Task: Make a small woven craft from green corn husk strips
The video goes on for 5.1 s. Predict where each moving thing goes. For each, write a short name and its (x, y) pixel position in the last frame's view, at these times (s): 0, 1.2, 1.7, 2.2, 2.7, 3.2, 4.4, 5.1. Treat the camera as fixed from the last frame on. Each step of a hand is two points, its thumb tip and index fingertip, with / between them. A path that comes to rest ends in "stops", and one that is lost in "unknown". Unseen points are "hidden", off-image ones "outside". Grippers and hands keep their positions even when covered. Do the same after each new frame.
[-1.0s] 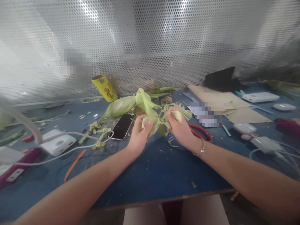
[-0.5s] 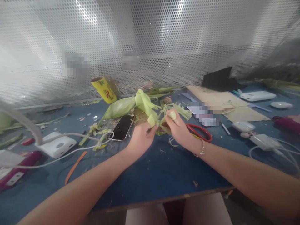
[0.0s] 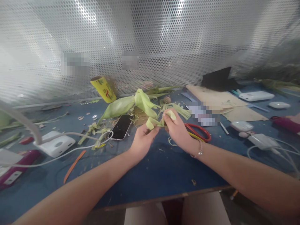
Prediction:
knotted green corn husk strips: (160, 123) (158, 123) (159, 124) (159, 124) (161, 118) (160, 120) (155, 120) (153, 124)
left hand: (161, 128)/(155, 134) (159, 125)/(155, 126) (160, 126)/(156, 124) (161, 127)/(155, 126) (153, 126)/(144, 119) (159, 127)/(154, 120) (153, 117)/(154, 123) (153, 120)/(148, 127)
right hand: (163, 115)/(164, 118) (156, 119)/(161, 126) (159, 117)/(163, 125) (158, 118)/(162, 125) (161, 114)/(164, 120) (159, 116)/(162, 121) (156, 123)/(159, 123) (156, 128)/(160, 127)

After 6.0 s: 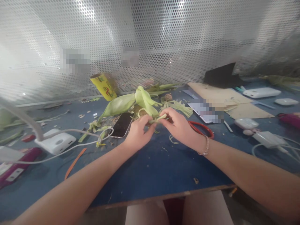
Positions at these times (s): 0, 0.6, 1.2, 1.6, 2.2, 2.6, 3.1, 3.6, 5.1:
knotted green corn husk strips: (155, 120) (154, 117) (154, 117) (155, 124) (153, 124) (157, 124) (152, 124) (156, 128) (159, 122)
left hand: (154, 124)/(153, 125) (151, 122)/(148, 127) (150, 121)/(145, 127) (154, 129)/(152, 132) (156, 126)/(159, 132) (157, 127)/(156, 136) (155, 121)/(155, 132) (158, 128)/(154, 140) (156, 124)/(152, 123)
right hand: (160, 119)/(161, 119) (159, 117)/(159, 123) (162, 117)/(158, 114) (156, 130)/(152, 125) (155, 126)/(153, 116) (160, 119)/(154, 117) (161, 129)/(146, 123) (154, 136)/(149, 123) (158, 120)/(160, 118)

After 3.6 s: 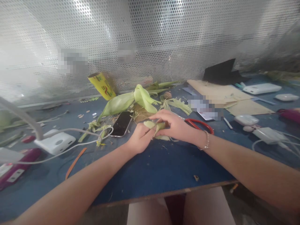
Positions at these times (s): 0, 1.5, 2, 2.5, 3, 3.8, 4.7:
knotted green corn husk strips: (155, 126) (158, 120) (159, 121) (159, 121) (159, 122) (159, 119) (158, 116)
left hand: (158, 126)/(154, 138) (155, 122)/(151, 121) (156, 121)/(150, 121) (157, 123)/(153, 120) (158, 121)/(153, 121) (154, 120)/(150, 119) (158, 120)/(155, 119)
right hand: (154, 134)/(149, 122) (157, 118)/(159, 117) (159, 118)/(159, 117) (158, 118)/(162, 117) (157, 120)/(162, 119) (161, 110)/(163, 116) (160, 113)/(161, 115)

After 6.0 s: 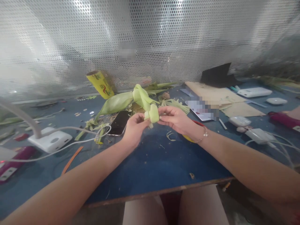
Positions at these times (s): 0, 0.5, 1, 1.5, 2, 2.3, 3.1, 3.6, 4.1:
knotted green corn husk strips: (153, 114) (155, 118) (156, 117) (155, 119) (152, 116) (150, 119) (147, 121) (149, 119) (149, 124)
left hand: (154, 120)/(148, 119) (155, 125)/(149, 122) (149, 118)/(151, 116) (151, 118)/(150, 121) (145, 115)/(142, 119) (144, 113)/(140, 118) (138, 111)/(138, 113) (139, 112)/(139, 116) (141, 114)/(142, 116)
right hand: (159, 119)/(157, 112) (156, 123)/(156, 116) (157, 121)/(156, 115) (157, 122)/(155, 116) (158, 119)/(158, 111) (154, 126)/(155, 114) (155, 125)/(153, 116) (156, 123)/(155, 117) (154, 130)/(149, 117)

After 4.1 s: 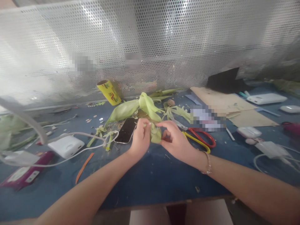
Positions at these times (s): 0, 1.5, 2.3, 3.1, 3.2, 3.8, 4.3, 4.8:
knotted green corn husk strips: (156, 134) (165, 139) (162, 139) (161, 136) (162, 134) (160, 122) (160, 124) (161, 125)
left hand: (148, 124)/(149, 127) (155, 134)/(154, 135) (151, 129)/(152, 132) (151, 128)/(151, 130) (151, 127)/(153, 128) (162, 130)/(160, 134) (161, 134)/(157, 135) (161, 132)/(157, 134)
right hand: (161, 140)/(156, 128) (166, 125)/(169, 132) (164, 136)/(162, 137) (163, 124)/(165, 133) (164, 124)/(165, 131) (164, 124)/(170, 128) (166, 123)/(170, 126) (169, 121)/(172, 124)

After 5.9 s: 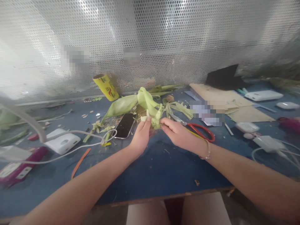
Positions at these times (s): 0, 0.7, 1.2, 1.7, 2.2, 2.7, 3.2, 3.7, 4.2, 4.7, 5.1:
knotted green corn husk strips: (156, 121) (159, 125) (163, 126) (165, 122) (168, 121) (167, 121) (159, 119) (157, 120) (157, 120) (157, 119) (160, 120)
left hand: (151, 116)/(149, 127) (157, 120)/(152, 129) (160, 136)/(156, 138) (163, 129)/(162, 135) (166, 129)/(163, 134) (165, 128)/(162, 131) (157, 124)/(157, 128) (151, 119)/(150, 123) (148, 119)/(149, 121) (150, 118)/(149, 119) (161, 125)/(158, 125)
right hand: (162, 127)/(161, 131) (162, 123)/(162, 123) (164, 120)/(167, 124) (170, 113)/(172, 117) (176, 110)/(174, 113) (172, 111)/(172, 113) (161, 126)/(164, 130) (158, 128)/(162, 129) (158, 129)/(161, 131) (160, 128)/(161, 131) (160, 128)/(167, 131)

